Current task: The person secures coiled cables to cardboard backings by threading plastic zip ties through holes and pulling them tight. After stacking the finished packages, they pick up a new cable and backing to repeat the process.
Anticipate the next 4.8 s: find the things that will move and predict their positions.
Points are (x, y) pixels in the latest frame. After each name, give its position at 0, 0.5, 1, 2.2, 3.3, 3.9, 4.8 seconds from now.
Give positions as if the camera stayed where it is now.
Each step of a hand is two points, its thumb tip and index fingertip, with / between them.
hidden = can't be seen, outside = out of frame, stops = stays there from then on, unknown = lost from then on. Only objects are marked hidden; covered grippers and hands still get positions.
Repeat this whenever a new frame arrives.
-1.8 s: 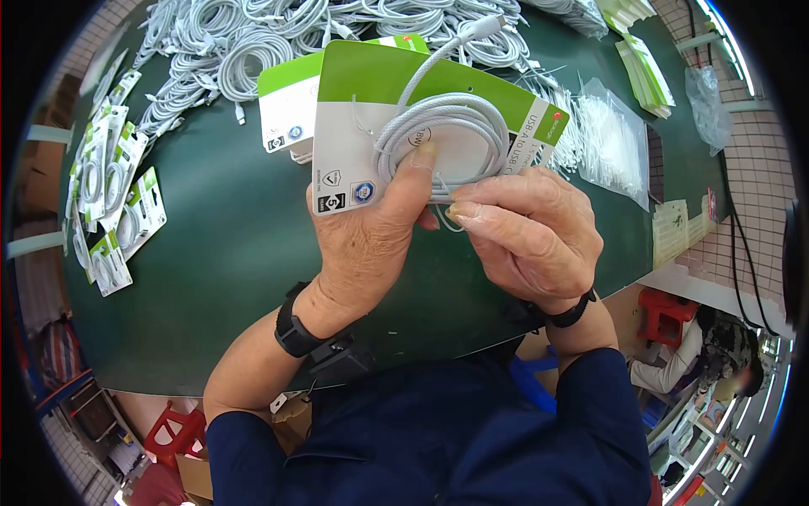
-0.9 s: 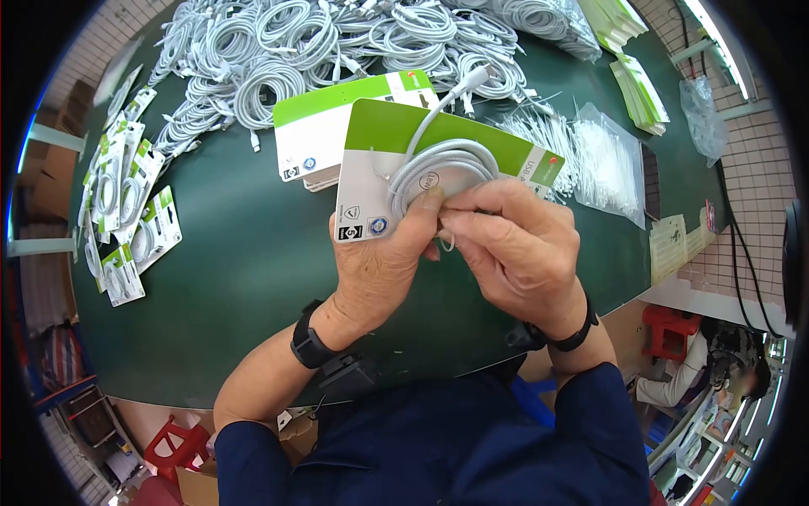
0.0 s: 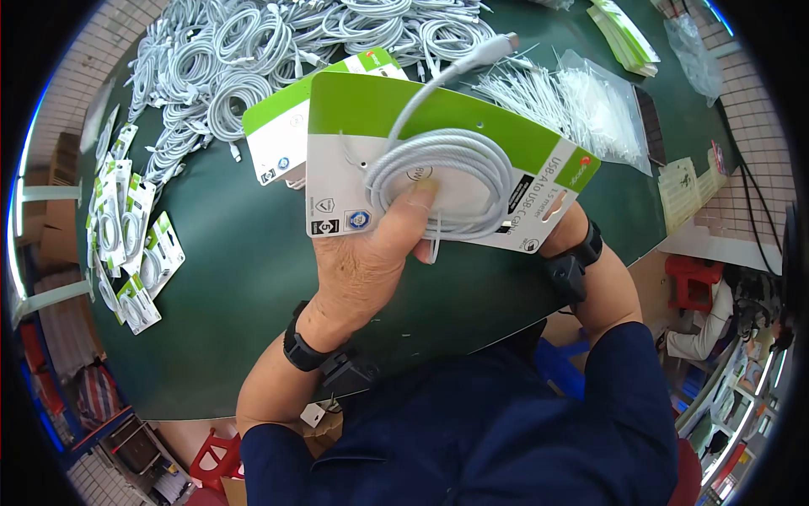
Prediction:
green and white cardboard backing: (442, 167) (446, 176) (447, 184) (419, 183) (371, 164) (376, 164) (376, 181)
coiled white USB cable: (439, 183) (457, 197) (447, 194) (398, 184) (357, 170) (362, 167) (370, 176)
white plastic zip tie: (436, 240) (455, 235) hidden hidden hidden hidden hidden
left hand: (428, 184)/(404, 150) (442, 191)/(428, 176) (449, 211)/(432, 176) (395, 206)/(391, 181) (358, 193)/(352, 167) (360, 189)/(354, 170) (372, 192)/(360, 172)
right hand: (488, 194)/(457, 174) (480, 181)/(454, 160) (475, 183)/(442, 160) (463, 127)/(457, 130) (424, 215)/(425, 197) (421, 229)/(415, 207) (435, 220)/(430, 197)

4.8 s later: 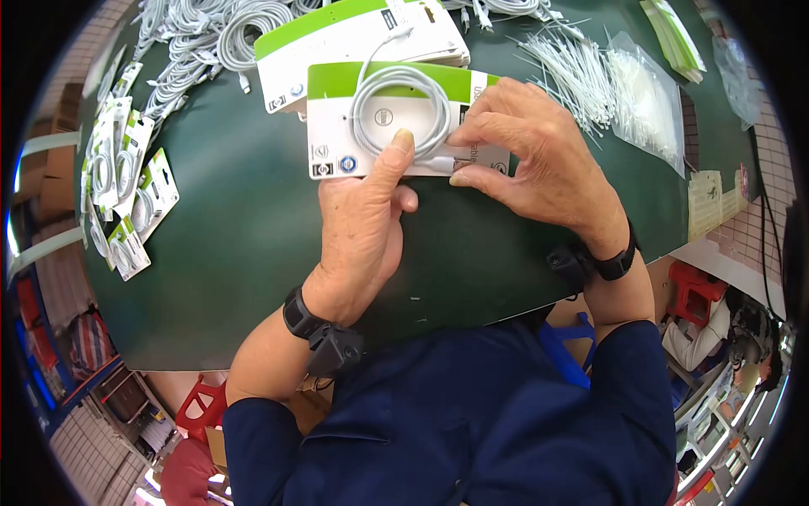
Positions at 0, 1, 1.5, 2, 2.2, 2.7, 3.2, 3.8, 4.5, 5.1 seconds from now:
green and white cardboard backing: (407, 121) (414, 157) (424, 181) (437, 161) (431, 153) (420, 138) (423, 141) (429, 150) (441, 145) (442, 151)
coiled white USB cable: (401, 115) (426, 159) (420, 192) (423, 173) (425, 161) (430, 143) (423, 157) (431, 162) (430, 162) (426, 169)
white plastic zip tie: hidden hidden (417, 145) (413, 127) (411, 120) (407, 103) (418, 115) (417, 122) stops
white plastic zip tie: hidden hidden (499, 82) (499, 82) (499, 82) (499, 82) (499, 82) (499, 82) (499, 82) (480, 131)
left hand: (401, 132)/(388, 111) (419, 204)/(416, 172) (399, 204)/(396, 123) (378, 180)/(412, 109) (376, 171)/(419, 103) (398, 165)/(411, 143) (395, 165)/(395, 156) (400, 175)/(408, 156) (389, 161)/(394, 159) (387, 169)/(390, 165)
right hand: (468, 175)/(467, 147) (446, 154)/(475, 107) (438, 190)/(446, 149) (435, 169)/(437, 93) (445, 167)/(438, 110) (448, 152)/(457, 125) (448, 155)/(462, 136) (448, 163)/(466, 147) (523, 77)/(536, 60) (507, 131)/(515, 128)

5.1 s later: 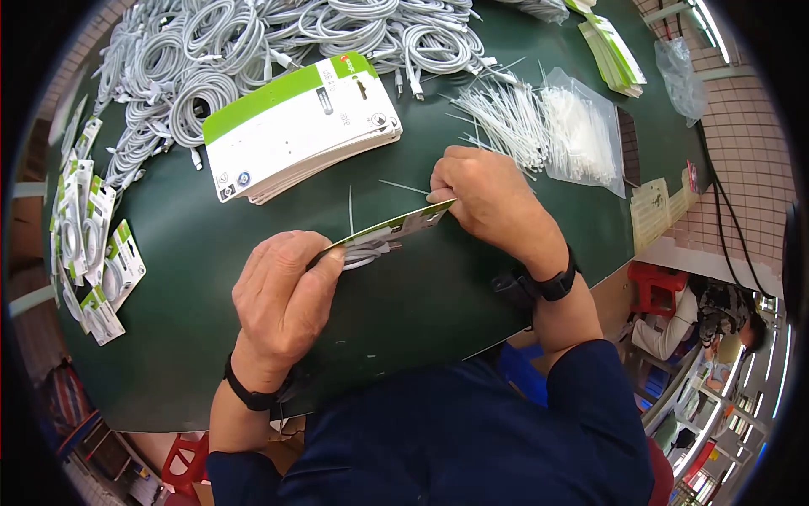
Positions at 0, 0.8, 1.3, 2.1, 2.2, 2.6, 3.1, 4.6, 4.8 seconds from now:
green and white cardboard backing: (377, 233) (317, 245) (423, 263) (430, 264) stops
coiled white USB cable: (364, 252) (302, 268) (407, 276) (416, 277) stops
white plastic zip tie: (350, 211) (298, 222) (398, 234) (408, 234) (410, 236) (411, 235) (409, 234) (409, 242) hidden
white plastic zip tie: (417, 191) (410, 212) (455, 140) (446, 157) (447, 164) (445, 162) (435, 165) (397, 201) (399, 217)
left hand: (330, 252)/(332, 255) (272, 272)/(270, 279) (372, 278)/(376, 275) (385, 276)/(388, 278) (388, 279)/(390, 279) (389, 278)/(393, 278) stops
right hand: (441, 191)/(448, 188) (423, 212)/(434, 205) (466, 153)/(452, 140) (446, 156)/(434, 155) (443, 150)/(434, 157) (434, 144)/(431, 156) (437, 142)/(428, 141) (393, 192)/(394, 193) (394, 206)/(392, 204)

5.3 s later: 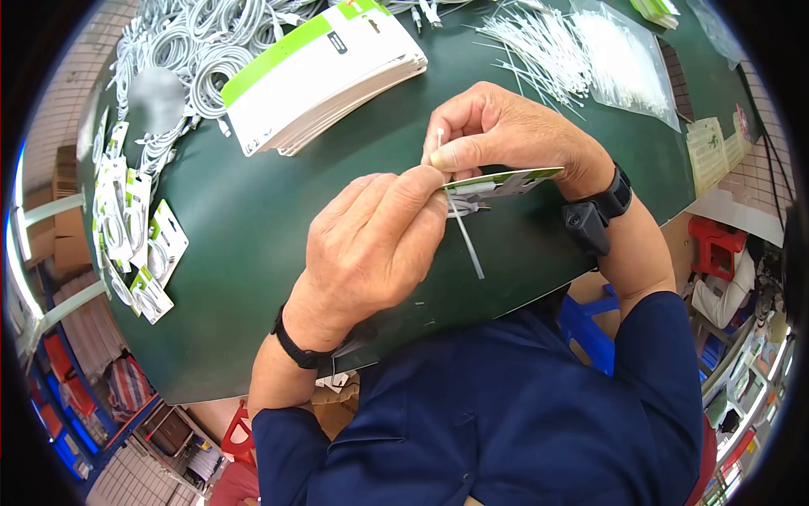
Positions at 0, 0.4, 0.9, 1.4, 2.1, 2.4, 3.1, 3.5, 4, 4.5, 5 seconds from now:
green and white cardboard backing: (473, 187) (473, 190) (427, 188) (378, 175) (382, 171) (382, 176) (393, 181) (398, 180) (394, 185) (401, 197) (402, 211)
coiled white USB cable: (460, 205) (463, 206) (406, 209) (372, 191) (375, 187) (375, 191) (379, 192) (388, 196) (385, 202) (393, 204) (400, 203)
white plastic zip tie: (455, 209) (453, 195) (395, 150) (342, 130) (342, 125) (341, 124) (348, 122) (366, 125) (371, 149) (366, 167) (370, 149)
left hand: (426, 204)/(429, 202) (426, 210)/(430, 207) (380, 198)/(374, 185) (346, 183)/(336, 167) (346, 182)/(340, 162) (349, 181)/(345, 163) (359, 174)/(354, 159) (370, 178)/(363, 164) (360, 193)/(355, 177) (367, 191)/(360, 177) (374, 189)/(368, 179)
right hand: (437, 164)/(435, 173) (436, 178)/(428, 171) (463, 66)/(452, 64) (404, 179)/(391, 155) (408, 165)/(402, 153) (406, 162)/(398, 156) (401, 162)/(381, 130) (387, 162)/(375, 124) (411, 160)/(402, 136) (384, 169)/(377, 153) (368, 153)/(376, 140)

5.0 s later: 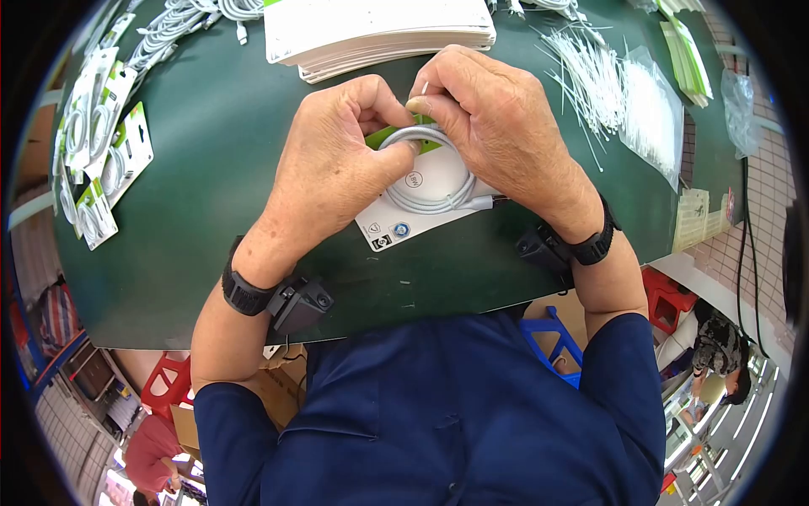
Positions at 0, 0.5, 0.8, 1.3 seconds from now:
coiled white USB cable: (426, 170) (436, 175) stops
white plastic zip tie: (421, 101) (425, 104) (427, 98) (417, 81)
left hand: (402, 146)/(400, 134) (414, 153)/(413, 142) (415, 155)/(415, 142) (419, 156)/(420, 142)
right hand: (417, 104)/(431, 95) (420, 94)/(434, 82) (419, 85)/(433, 74) (419, 96)/(423, 80)

